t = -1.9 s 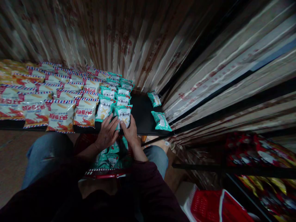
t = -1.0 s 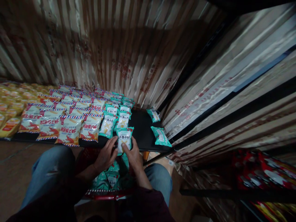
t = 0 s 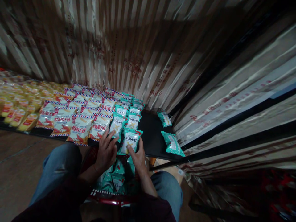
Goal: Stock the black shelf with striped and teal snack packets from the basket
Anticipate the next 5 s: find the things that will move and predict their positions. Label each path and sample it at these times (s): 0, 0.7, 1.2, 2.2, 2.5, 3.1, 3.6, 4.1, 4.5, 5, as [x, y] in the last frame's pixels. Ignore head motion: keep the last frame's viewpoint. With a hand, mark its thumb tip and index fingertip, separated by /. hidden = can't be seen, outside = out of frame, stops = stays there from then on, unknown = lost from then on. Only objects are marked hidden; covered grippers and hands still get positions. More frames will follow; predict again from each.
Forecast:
teal snack packet: [131, 142] [123, 177] [102, 179] hidden hidden hidden hidden hidden hidden hidden
left hand: [115, 146]/[119, 139] [97, 141]/[97, 129] [86, 134]/[79, 122] [90, 129]/[85, 117] [90, 129]/[84, 118] [91, 133]/[80, 121] [98, 132]/[93, 120] [99, 130]/[94, 118] stops
right hand: [129, 145]/[138, 135] [125, 178]/[122, 166] [105, 155]/[102, 149] [96, 129]/[100, 119] [96, 130]/[100, 120] [100, 138]/[102, 127] [119, 111]/[122, 104] [120, 102]/[120, 100] [119, 101]/[118, 98] [121, 95]/[122, 93]

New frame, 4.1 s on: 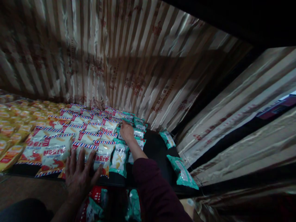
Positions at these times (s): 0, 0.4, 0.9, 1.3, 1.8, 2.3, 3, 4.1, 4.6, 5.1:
left hand: [99, 164]/[95, 153] [99, 163]/[96, 151] [99, 161]/[95, 149] [99, 161]/[96, 149] [99, 161]/[94, 149] [99, 165]/[96, 153] [99, 160]/[96, 148] [138, 170]/[143, 156] [147, 141]/[144, 132] [144, 139]/[142, 132]
right hand: [123, 125]/[121, 121] [120, 123]/[119, 119] [123, 116]/[123, 113] [120, 115]/[119, 114] [122, 115]/[120, 114] [108, 132]/[110, 123] [109, 127]/[110, 119] [150, 142]/[150, 138] [149, 127]/[144, 126] [144, 128]/[142, 126]

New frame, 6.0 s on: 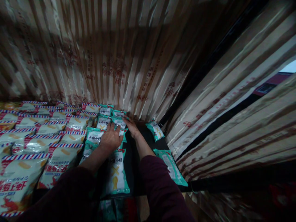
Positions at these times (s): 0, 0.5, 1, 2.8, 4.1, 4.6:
left hand: [121, 135]/[119, 126] [120, 149]/[119, 138] [118, 182]/[117, 164] [121, 162]/[111, 146] [120, 144]/[112, 136] [119, 171]/[109, 154]
right hand: [123, 118]/[123, 116] [130, 133]/[132, 129] [120, 148]/[124, 142] [131, 135]/[127, 130] [132, 131]/[125, 128] [140, 141]/[134, 138]

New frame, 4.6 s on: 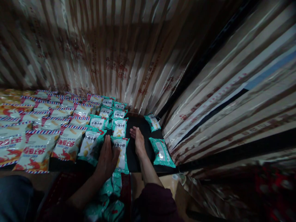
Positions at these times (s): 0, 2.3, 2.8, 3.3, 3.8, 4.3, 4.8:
left hand: [118, 150]/[110, 136] [90, 156]/[88, 142] [91, 154]/[90, 137] [89, 153]/[88, 136] [99, 152]/[97, 135] [102, 148]/[101, 133] [102, 148]/[102, 133]

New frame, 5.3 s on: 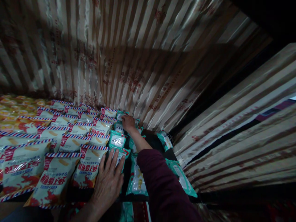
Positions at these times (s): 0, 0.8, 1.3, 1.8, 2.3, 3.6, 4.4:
teal snack packet: [137, 178] [137, 178] [137, 178] [138, 176] [137, 168] [136, 171] [131, 171]
left hand: [125, 173]/[125, 156] [121, 169]/[125, 155] [126, 181]/[127, 163] [131, 201]/[134, 182] [134, 192]/[140, 178] [137, 186]/[140, 170] [118, 197]/[122, 180]
right hand: [124, 119]/[121, 118] [126, 120]/[122, 115] [132, 130]/[128, 124] [146, 172]/[150, 161] [145, 165]/[144, 157] [145, 139]/[138, 133] [146, 177]/[145, 164]

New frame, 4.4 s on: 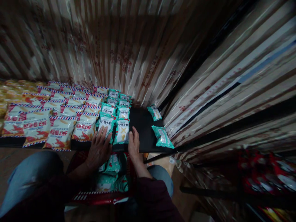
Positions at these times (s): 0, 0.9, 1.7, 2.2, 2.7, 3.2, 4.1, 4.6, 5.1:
teal snack packet: hidden hidden [105, 181] [105, 176] [105, 181] [112, 175] [104, 179] [100, 184] [111, 169]
left hand: [110, 145]/[112, 134] [104, 152]/[112, 144] [102, 187]/[106, 176] [101, 174]/[101, 167] [94, 175]/[96, 167] [102, 180]/[102, 170] [95, 166]/[103, 169] [101, 168]/[106, 167] unknown
right hand: [132, 133]/[133, 127] [126, 141]/[129, 133] [100, 191]/[105, 181] [110, 171]/[112, 163] [116, 172]/[119, 172] [126, 179]/[127, 182] [110, 197]/[109, 201] [114, 195]/[106, 186] [113, 173]/[114, 162]

